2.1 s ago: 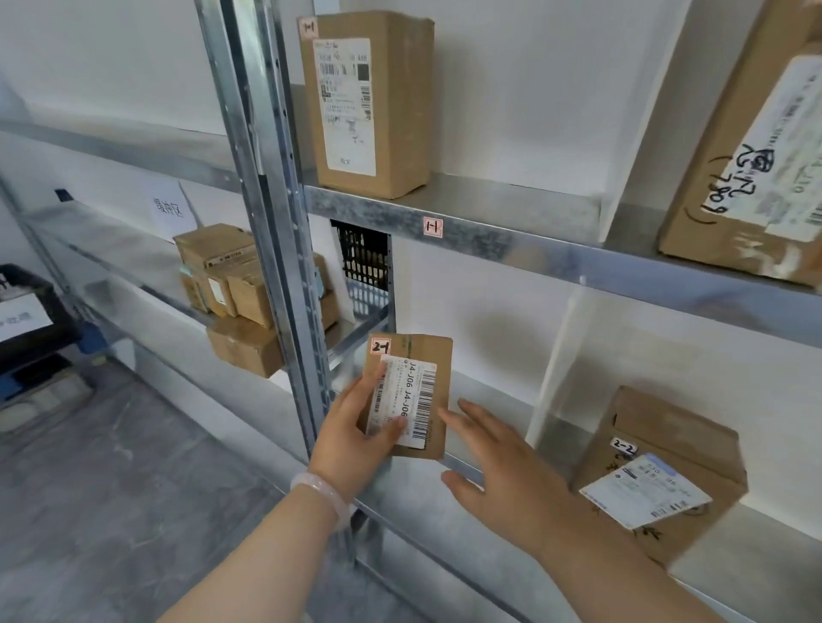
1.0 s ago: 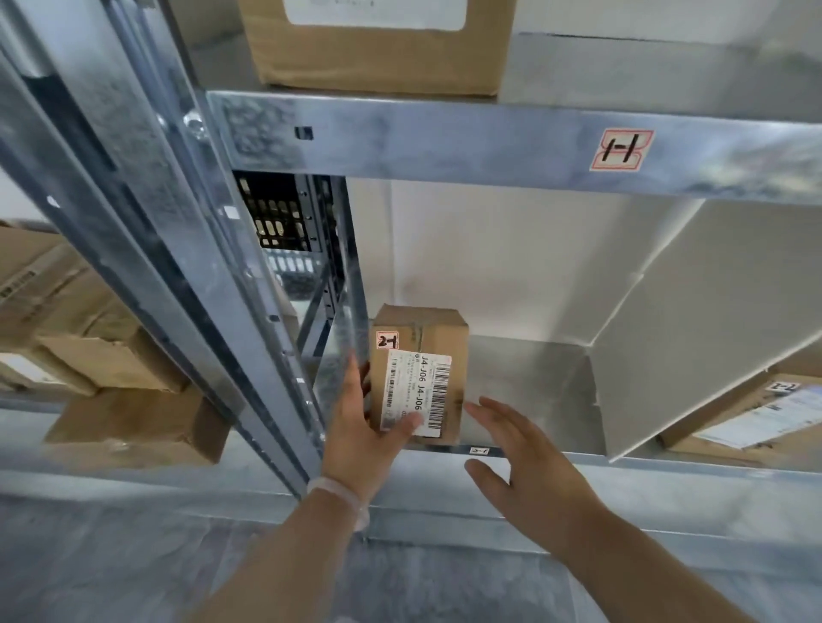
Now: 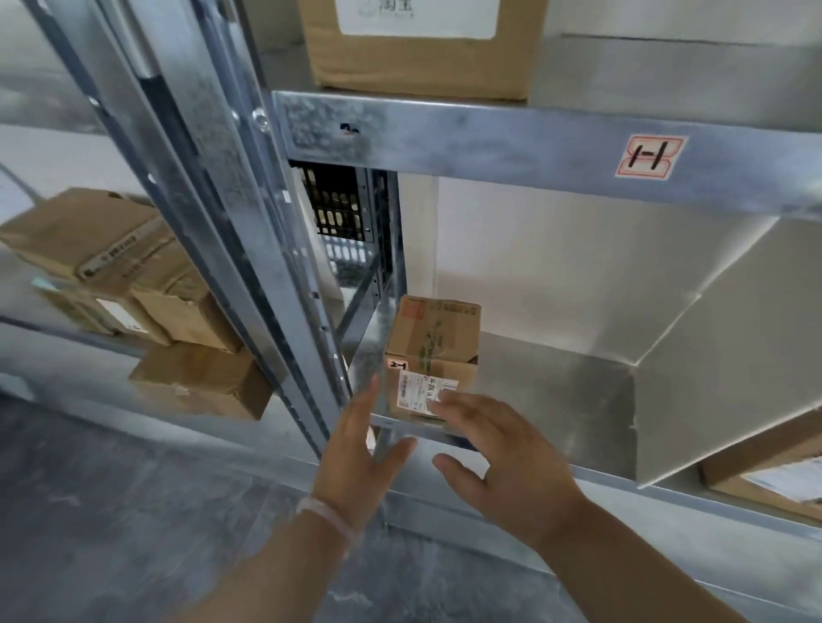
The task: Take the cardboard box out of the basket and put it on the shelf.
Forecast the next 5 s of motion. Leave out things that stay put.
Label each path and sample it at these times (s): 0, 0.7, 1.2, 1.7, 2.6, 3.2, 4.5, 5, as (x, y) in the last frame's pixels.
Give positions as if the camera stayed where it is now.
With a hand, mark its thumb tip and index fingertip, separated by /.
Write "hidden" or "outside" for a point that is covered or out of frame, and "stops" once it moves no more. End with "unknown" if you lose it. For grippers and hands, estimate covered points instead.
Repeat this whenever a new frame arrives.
left hand: (415, 439)/(385, 374) outside unknown
right hand: (436, 456)/(434, 406) outside unknown

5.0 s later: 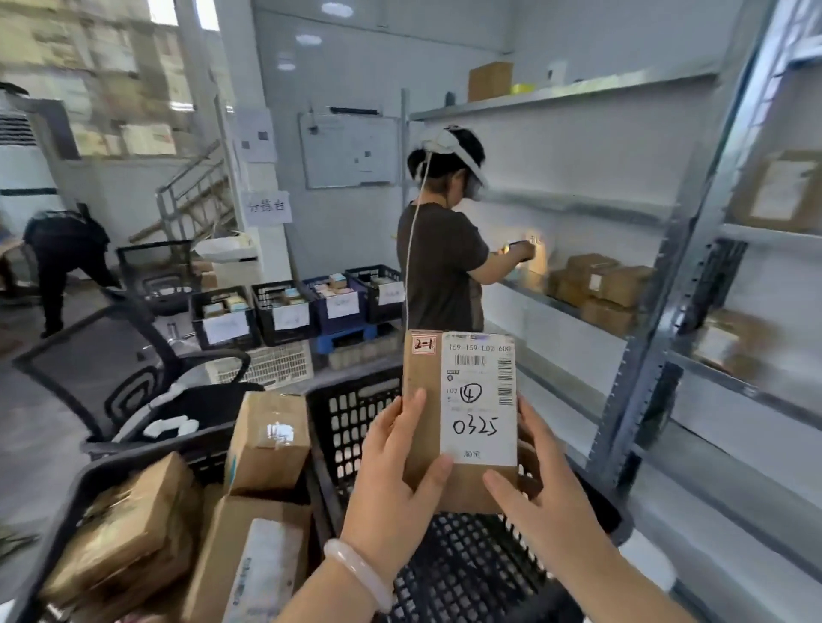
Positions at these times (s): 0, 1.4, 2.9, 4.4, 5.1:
cardboard box marked 0325: (461, 419) outside (803, 346) (798, 360) (798, 360)
left hand: (451, 462)/(422, 391) outside (796, 370)/(790, 325) (786, 382)/(762, 343) (738, 361)/(729, 334)
right hand: (479, 468)/(519, 395) outside outside (819, 400)/outside (770, 373)/(761, 344)

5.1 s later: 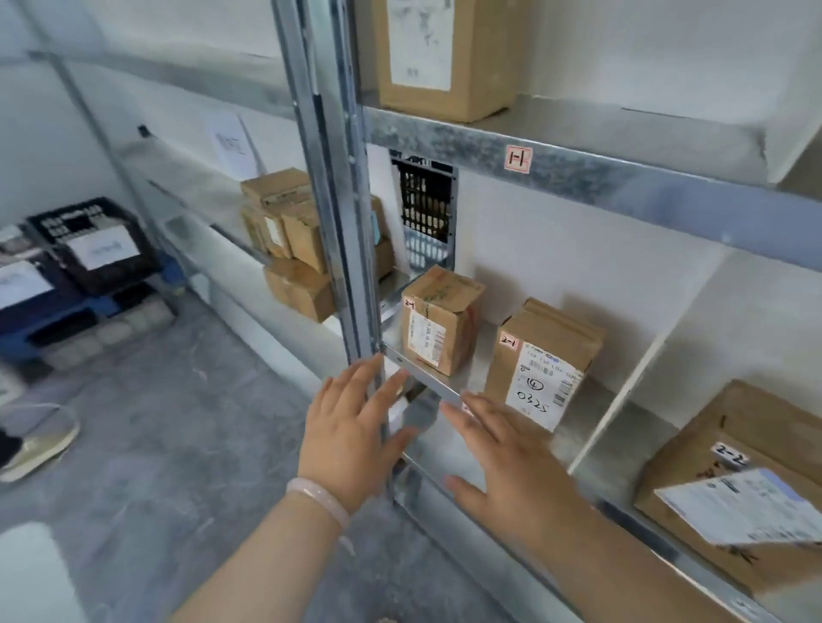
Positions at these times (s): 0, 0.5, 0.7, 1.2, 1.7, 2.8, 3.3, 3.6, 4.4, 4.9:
left hand: (410, 429)/(399, 372) outside outside unknown
right hand: (441, 474)/(441, 398) outside outside unknown

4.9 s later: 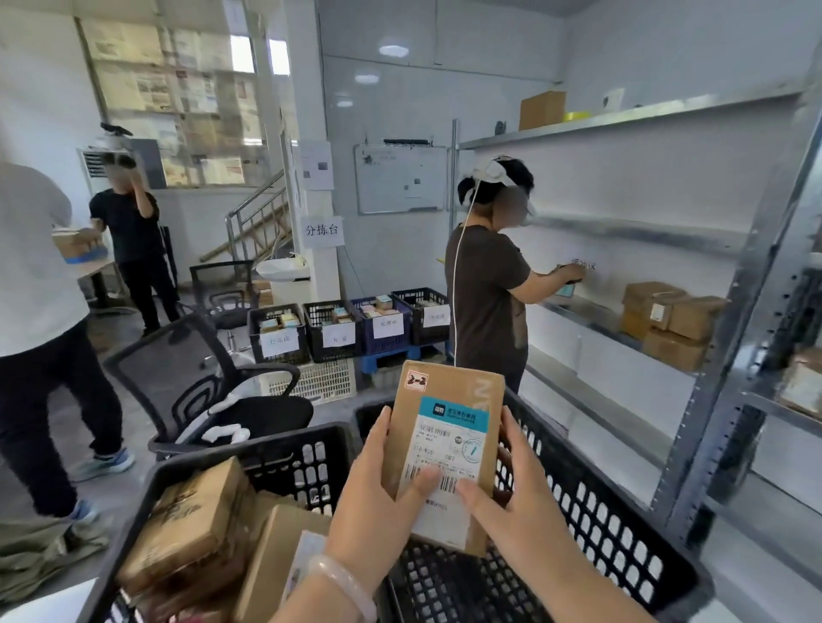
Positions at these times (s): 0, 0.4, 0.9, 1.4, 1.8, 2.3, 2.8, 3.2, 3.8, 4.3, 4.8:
cardboard box with teal and white label: (444, 455) (759, 467) outside outside outside outside outside outside outside outside outside
left hand: (438, 466)/(385, 404) (778, 509)/(743, 408) outside outside outside outside outside outside outside outside outside
right hand: (452, 478)/(503, 404) (801, 500)/outside outside outside outside outside outside outside outside outside outside

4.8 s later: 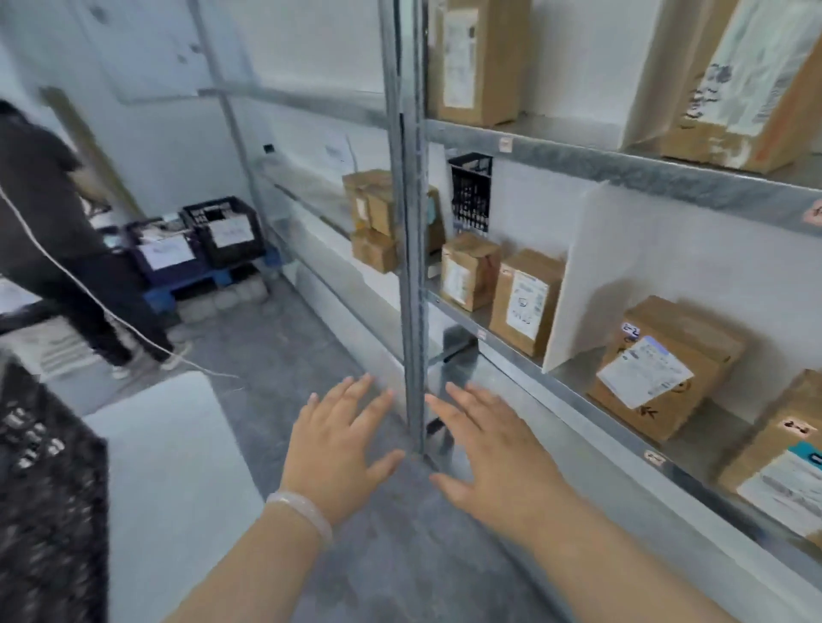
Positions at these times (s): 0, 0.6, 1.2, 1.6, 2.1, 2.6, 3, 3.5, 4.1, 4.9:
left hand: (398, 470)/(388, 402) outside outside outside outside outside outside outside outside outside
right hand: (427, 472)/(429, 390) outside outside outside outside outside outside outside outside outside

